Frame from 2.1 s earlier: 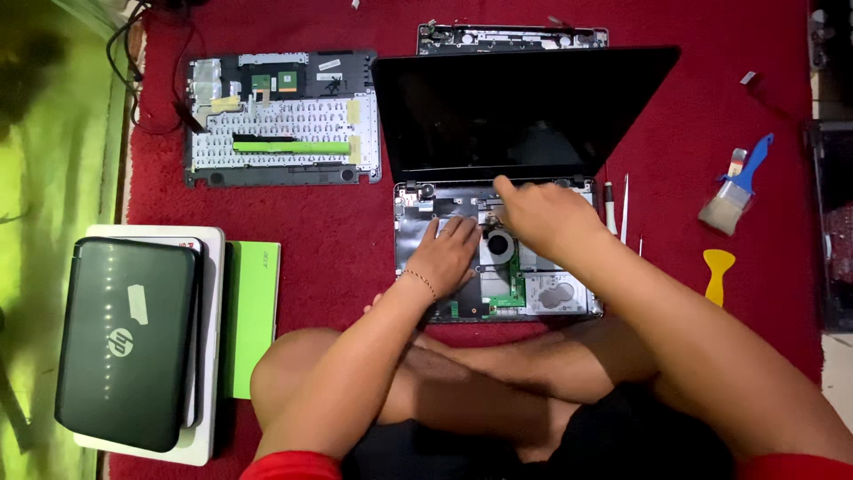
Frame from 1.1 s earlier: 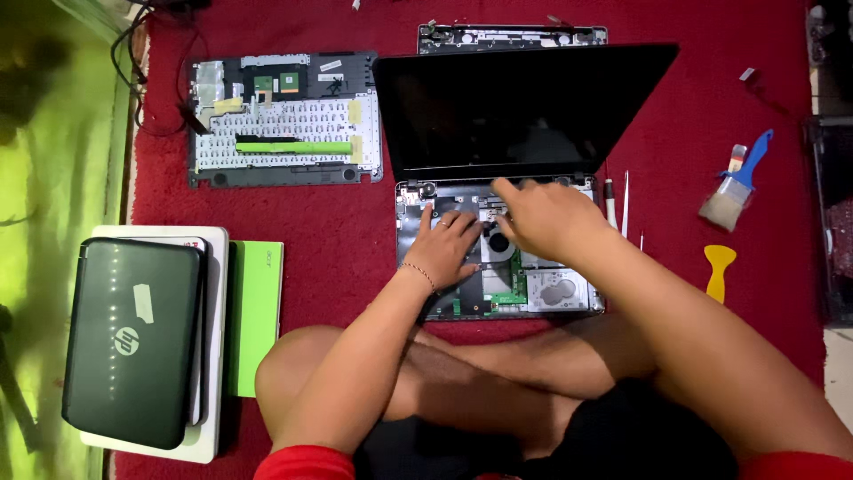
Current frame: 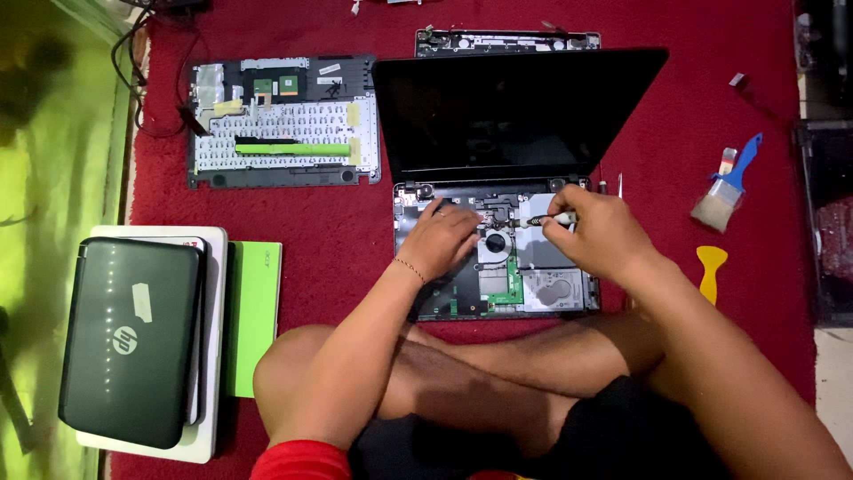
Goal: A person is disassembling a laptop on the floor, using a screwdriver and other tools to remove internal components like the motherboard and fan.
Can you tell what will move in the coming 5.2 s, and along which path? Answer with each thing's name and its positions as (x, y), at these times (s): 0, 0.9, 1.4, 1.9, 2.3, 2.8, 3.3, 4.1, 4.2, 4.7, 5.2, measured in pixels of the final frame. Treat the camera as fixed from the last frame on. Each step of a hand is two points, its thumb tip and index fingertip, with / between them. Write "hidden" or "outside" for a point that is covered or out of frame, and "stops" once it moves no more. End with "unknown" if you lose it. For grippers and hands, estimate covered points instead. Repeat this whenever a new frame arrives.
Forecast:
white and black precision screwdriver: (549, 220) (558, 228) (556, 228) (532, 229) (528, 207) (525, 223) (527, 223) (531, 224) (533, 226) (552, 224) (561, 231)
left hand: (478, 237)/(480, 222) (391, 220)/(377, 220) (368, 225)/(367, 228) (365, 231)/(365, 233) (383, 230)/(373, 228) (486, 268)/(476, 240) (498, 282)/(496, 241) (495, 275)/(497, 242) (495, 274)/(497, 242) (489, 248)/(489, 228) (498, 244)/(499, 242)
right hand: (548, 222)/(555, 213) (562, 231)/(570, 223) (560, 231)/(567, 223) (537, 222)/(556, 223) (537, 231)/(526, 217) (537, 231)/(527, 203) (535, 217)/(535, 202) (543, 231)/(534, 201) (535, 230)/(542, 205) (560, 230)/(563, 220) (569, 235)/(572, 220)

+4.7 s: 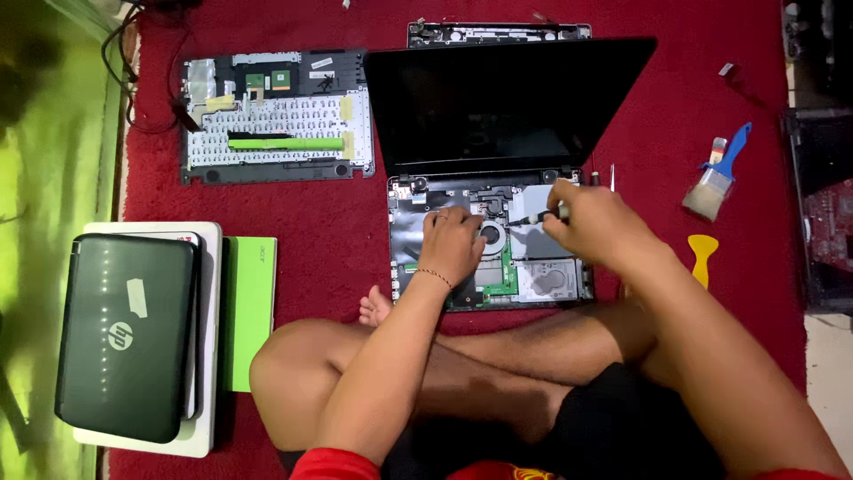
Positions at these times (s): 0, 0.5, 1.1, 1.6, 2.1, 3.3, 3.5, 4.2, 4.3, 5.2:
white and black precision screwdriver: (544, 216) (552, 223) (549, 228) (519, 257) (511, 257) hidden hidden (467, 260) (472, 265) (476, 262)
left hand: (483, 241)/(482, 222) (491, 237)/(492, 235) (417, 221)/(413, 219) (363, 234)/(364, 238) (357, 230)/(359, 236) (358, 237)/(363, 238) (365, 231)/(366, 223) (461, 257)/(461, 242) (467, 266)/(467, 250) (461, 275)/(467, 247)
right hand: (552, 222)/(555, 212) (561, 227)/(564, 212) (560, 240)/(557, 222) (523, 260)/(526, 252) (514, 260)/(519, 251) (505, 261)/(499, 263) (499, 259)/(489, 262) (492, 273)/(486, 260) (476, 269)/(493, 255) (486, 263)/(473, 249)

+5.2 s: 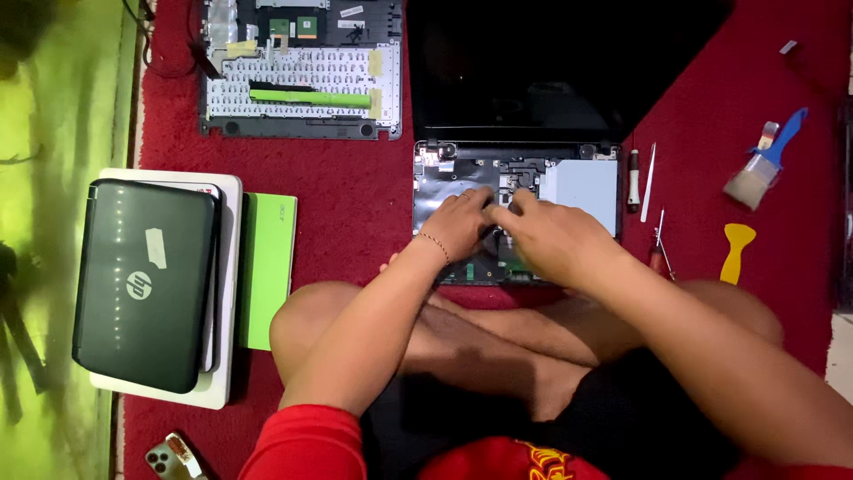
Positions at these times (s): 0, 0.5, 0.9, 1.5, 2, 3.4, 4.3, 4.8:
white and black precision screwdriver: (505, 231) (509, 229) (510, 231) (506, 233) (516, 231) (583, 266) (598, 255) (588, 259)
left hand: (482, 245)/(491, 218) (479, 240)/(486, 208) (476, 219)/(475, 196) (481, 227)/(479, 221) (489, 239)/(488, 230) (372, 198)/(364, 199) (483, 282)/(504, 274) (489, 276)/(501, 264)
right hand: (517, 233)/(503, 217) (521, 231)/(507, 202) (522, 233)/(508, 201) (524, 231)/(522, 216) (534, 229)/(534, 213) (582, 273)/(583, 257) (604, 258)/(611, 251) (595, 265)/(602, 258)

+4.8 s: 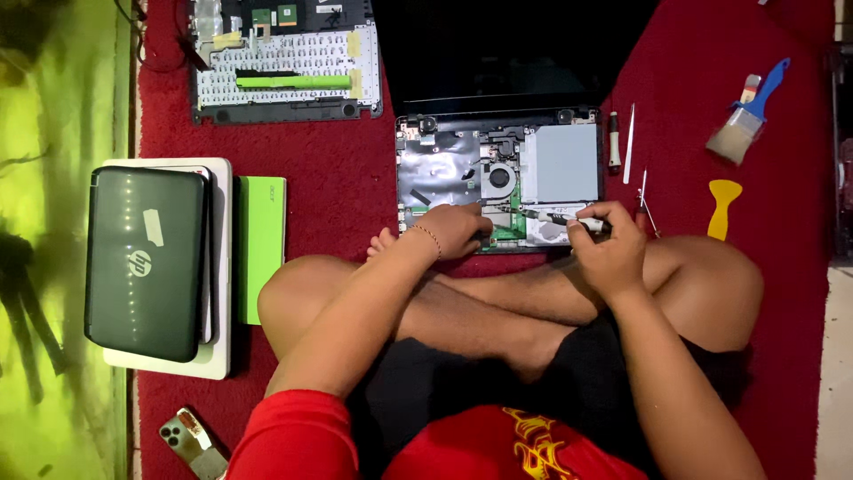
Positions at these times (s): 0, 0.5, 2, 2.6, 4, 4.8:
white and black precision screwdriver: (568, 220) (565, 220) (526, 253) (491, 250) hidden hidden
left hand: (475, 245)/(487, 234) (482, 239)/(488, 239) (464, 238)/(464, 229) stops
right hand: (575, 225)/(581, 218) (571, 224)/(580, 217) (524, 254)/(532, 253) (507, 255)/(510, 256) (491, 261)/(477, 239) (491, 265)/(478, 241)

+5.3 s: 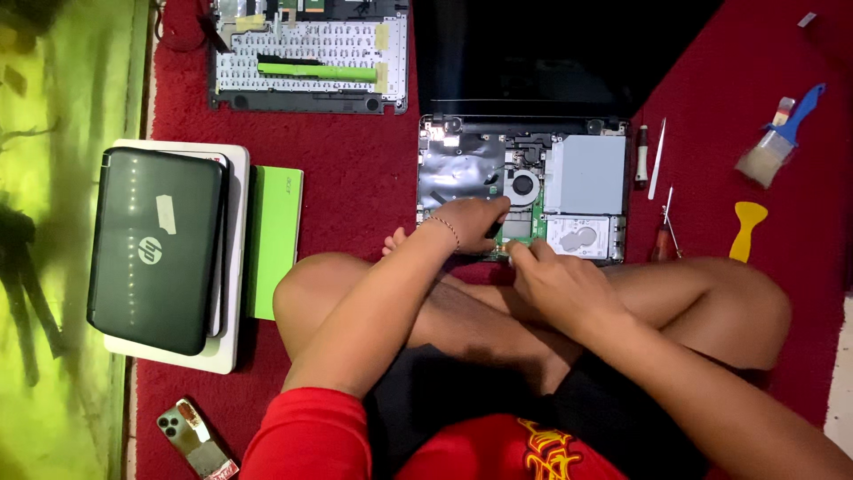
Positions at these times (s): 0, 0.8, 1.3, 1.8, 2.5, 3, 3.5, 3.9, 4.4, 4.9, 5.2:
white and black precision screwdriver: hidden (557, 263) (574, 248) (570, 243) (474, 150) (461, 145) (458, 143) (431, 146) hidden hidden hidden
left hand: (490, 246)/(500, 217) (493, 246)/(498, 249) (504, 240)/(509, 236) (502, 231)/(500, 230) (385, 167)/(381, 174) (379, 167)/(382, 168) (409, 155)/(419, 157) (413, 161)/(426, 160) (402, 154)/(415, 145) (402, 140)/(418, 128) (407, 156)/(418, 140)
right hand: (521, 273)/(518, 254) (559, 268)/(566, 258) (580, 255)/(589, 243) (570, 248)/(582, 237) (473, 158)/(489, 147) (461, 148)/(472, 138) (456, 146)/(464, 138) (444, 150)/(440, 147) (414, 141)/(412, 147) (427, 135)/(426, 142) (413, 137)/(408, 123)

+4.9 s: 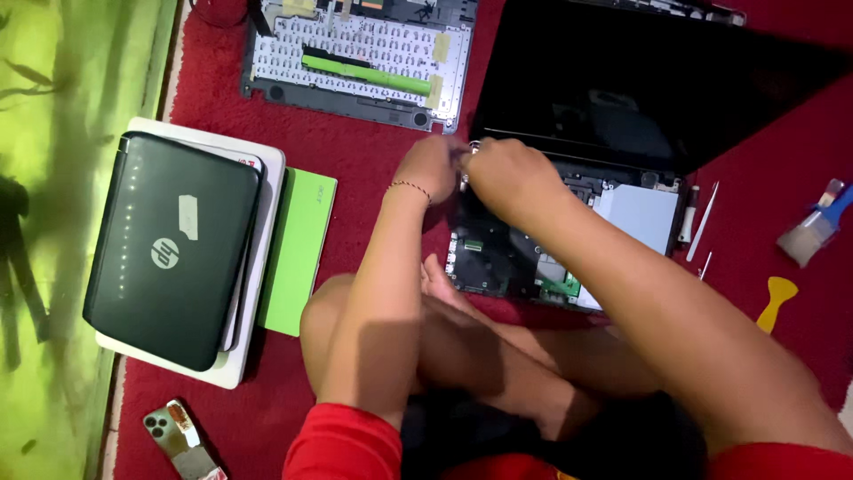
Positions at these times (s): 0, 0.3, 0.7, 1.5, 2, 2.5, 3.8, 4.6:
left hand: (453, 166)/(470, 155) (457, 185)/(470, 168) (484, 174)/(486, 175) (485, 177)/(486, 174) (479, 178)/(481, 171) (474, 167)/(487, 163) (475, 188)/(485, 172) (464, 182)/(474, 174)
right hand: (486, 170)/(482, 177) (474, 172)/(469, 155) (482, 156)/(478, 149) (481, 156)/(478, 143) (497, 165)/(499, 168) (478, 159)/(492, 148) (477, 164)/(464, 143) (466, 168)/(461, 140)

